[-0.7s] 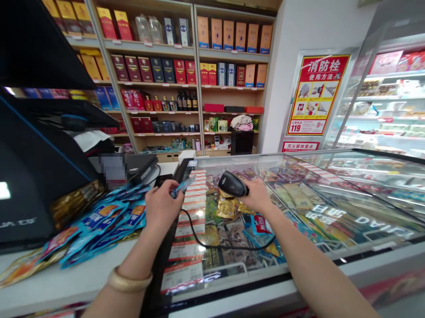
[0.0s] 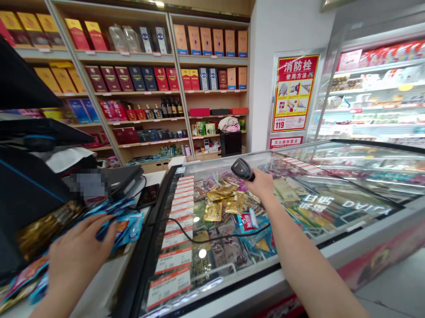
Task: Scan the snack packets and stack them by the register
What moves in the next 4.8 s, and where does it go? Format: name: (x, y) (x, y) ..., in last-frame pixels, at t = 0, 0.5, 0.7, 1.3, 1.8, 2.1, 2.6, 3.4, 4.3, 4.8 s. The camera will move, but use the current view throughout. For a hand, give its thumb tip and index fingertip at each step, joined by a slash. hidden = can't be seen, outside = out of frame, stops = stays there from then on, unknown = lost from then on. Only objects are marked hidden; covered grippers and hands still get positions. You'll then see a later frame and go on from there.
black barcode scanner: (243, 170) (245, 171) (244, 171) (227, 181) (222, 185) (224, 182) (237, 175) (244, 170) (246, 168) (219, 185)
small blue and red snack packet: (247, 222) (247, 222) (247, 222) (247, 222) (247, 222) (247, 222) (247, 222) (247, 222) (242, 211) (180, 199)
gold snack packet: (213, 212) (215, 209) (209, 208) (190, 190) (194, 188) (194, 188) (60, 207) hidden hidden hidden
left hand: (117, 223)/(115, 220) (220, 212)/(203, 208) (211, 215)/(198, 211) (186, 200)/(181, 202) (189, 202)/(185, 202) (189, 201)/(184, 202) (49, 217)/(43, 225) (160, 201)/(159, 195) (240, 210)/(237, 216) (176, 197)/(171, 202)
right hand: (245, 179)/(248, 176) (247, 180)/(250, 176) (246, 180)/(249, 177) (231, 192)/(229, 186) (226, 198)/(222, 190) (228, 194)/(225, 188) (239, 185)/(241, 181) (246, 179)/(249, 175) (247, 177)/(251, 175) (223, 196)/(221, 190)

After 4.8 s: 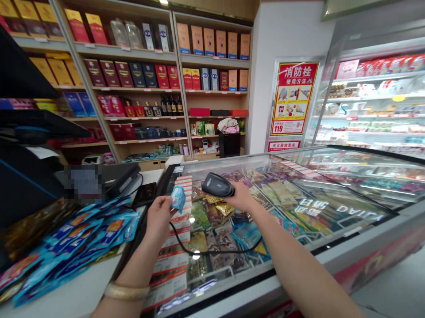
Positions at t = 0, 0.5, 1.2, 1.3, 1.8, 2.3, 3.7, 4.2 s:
black barcode scanner: (218, 185) (203, 203) (205, 202) (207, 200) (212, 193) (224, 182) (239, 172) (223, 179)
small blue and red snack packet: (178, 199) (175, 197) (175, 197) (174, 196) (127, 190) (89, 205) hidden (81, 209)
gold snack packet: hidden hidden hidden hidden hidden (215, 198) (220, 191) (191, 184)
left hand: (174, 196)/(169, 202) (172, 196)/(169, 202) (171, 196)/(169, 202) (169, 197)/(168, 201) (118, 196)/(118, 195) (75, 200)/(82, 207) (214, 197)/(212, 184) (185, 198)/(180, 181)
right hand: (221, 197)/(220, 191) (211, 214)/(208, 208) (211, 213)/(209, 206) (212, 211)/(210, 207) (216, 204)/(215, 199) (225, 192)/(225, 186) (240, 182)/(242, 178) (226, 192)/(221, 187)

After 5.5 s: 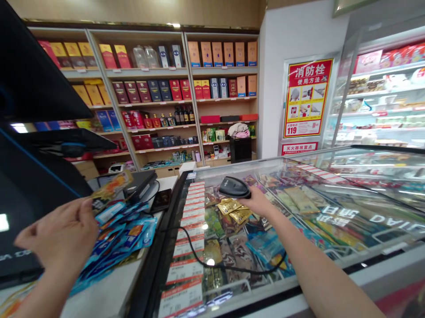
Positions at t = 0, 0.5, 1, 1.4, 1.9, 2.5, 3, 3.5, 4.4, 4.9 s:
black barcode scanner: (234, 187) (239, 185) (243, 182) (245, 181) (239, 185) stops
gold snack packet: (228, 207) (228, 207) (228, 207) (229, 203) (212, 194) (213, 191) (194, 186) (64, 211) (63, 226) (63, 226)

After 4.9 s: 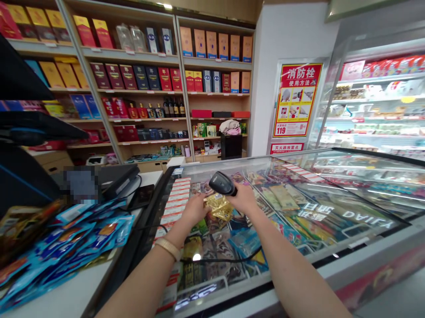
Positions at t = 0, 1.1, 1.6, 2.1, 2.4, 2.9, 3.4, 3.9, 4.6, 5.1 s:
black barcode scanner: (222, 184) (209, 196) (210, 194) (211, 195) (216, 190) (226, 179) (228, 180) (227, 181) (204, 201) (204, 202)
gold snack packet: (214, 203) (172, 195) (163, 191) outside (23, 216) hidden hidden hidden hidden hidden
gold snack packet: (224, 213) (224, 213) (224, 213) (224, 213) (224, 213) (224, 213) (225, 204) (192, 198) (171, 198) (172, 200)
left hand: (208, 209)/(208, 198) (171, 205)/(168, 205) (162, 202)/(159, 201) outside (22, 222)/(25, 217) (100, 203)/(97, 192) (229, 210)/(215, 208) (190, 209)/(187, 208) (172, 211)/(167, 212) (173, 211)/(168, 212)
right hand: (227, 195)/(227, 191) (213, 209)/(212, 204) (214, 207)/(213, 203) (213, 207)/(214, 202) (218, 201)/(217, 196) (228, 191)/(228, 186) (230, 192)/(232, 187) (229, 192)/(231, 187) (209, 213)/(209, 209) (208, 214)/(206, 206)

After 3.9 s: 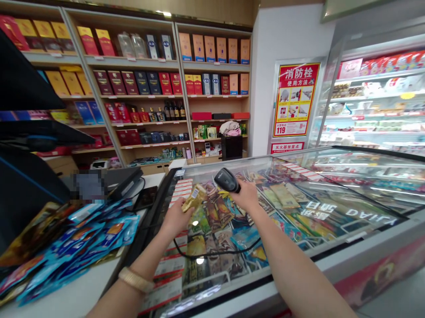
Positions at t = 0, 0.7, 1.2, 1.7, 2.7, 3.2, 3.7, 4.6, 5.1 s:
black barcode scanner: (227, 180) (206, 200) (206, 201) (206, 201) (209, 203) (212, 201) (220, 197) (217, 212) (218, 212)
gold snack packet: (194, 198) (174, 199) (174, 200) (175, 200) (55, 206) (38, 217) stops
left hand: (192, 208)/(190, 207) (176, 210)/(171, 211) (177, 210)/(171, 212) (176, 210)/(170, 213) (35, 218)/(39, 215) (13, 218)/(10, 203) (85, 258)/(91, 240) (12, 303)/outside unknown
right hand: (230, 191)/(231, 186) (211, 212)/(210, 208) (210, 213)/(208, 205) (211, 212)/(210, 207) (213, 214)/(212, 209) (216, 211)/(215, 205) (221, 208)/(222, 201) (224, 221)/(221, 212) (223, 222)/(221, 213)

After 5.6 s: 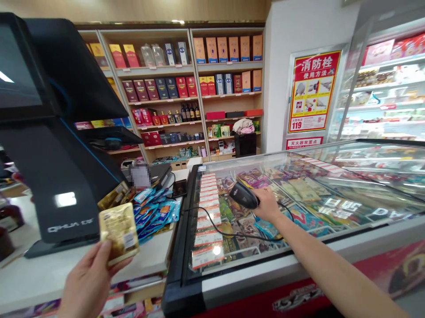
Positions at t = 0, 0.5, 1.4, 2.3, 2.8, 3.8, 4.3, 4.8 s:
black barcode scanner: (244, 195) (242, 198) (239, 203) (266, 180) (266, 181) (258, 184) stops
small blue and red snack packet: (143, 195) (143, 195) (143, 195) (143, 195) (143, 195) (143, 195) (145, 193) (191, 187)
gold snack packet: (119, 232) (205, 180) (208, 185) (224, 198) (229, 203) stops
left hand: (110, 242)/(116, 238) (208, 191)/(206, 187) (209, 196)/(209, 191) (218, 203)/(218, 194) (221, 203)/(222, 195) (151, 206)/(145, 198) (154, 204)/(147, 197) (186, 189)/(181, 184)
right hand: (248, 204)/(246, 196) (245, 206)/(245, 198) (245, 212)/(244, 204) (269, 190)/(269, 184) (269, 190)/(270, 186) (263, 193)/(262, 188) (261, 194)/(261, 189) (258, 194)/(259, 190)

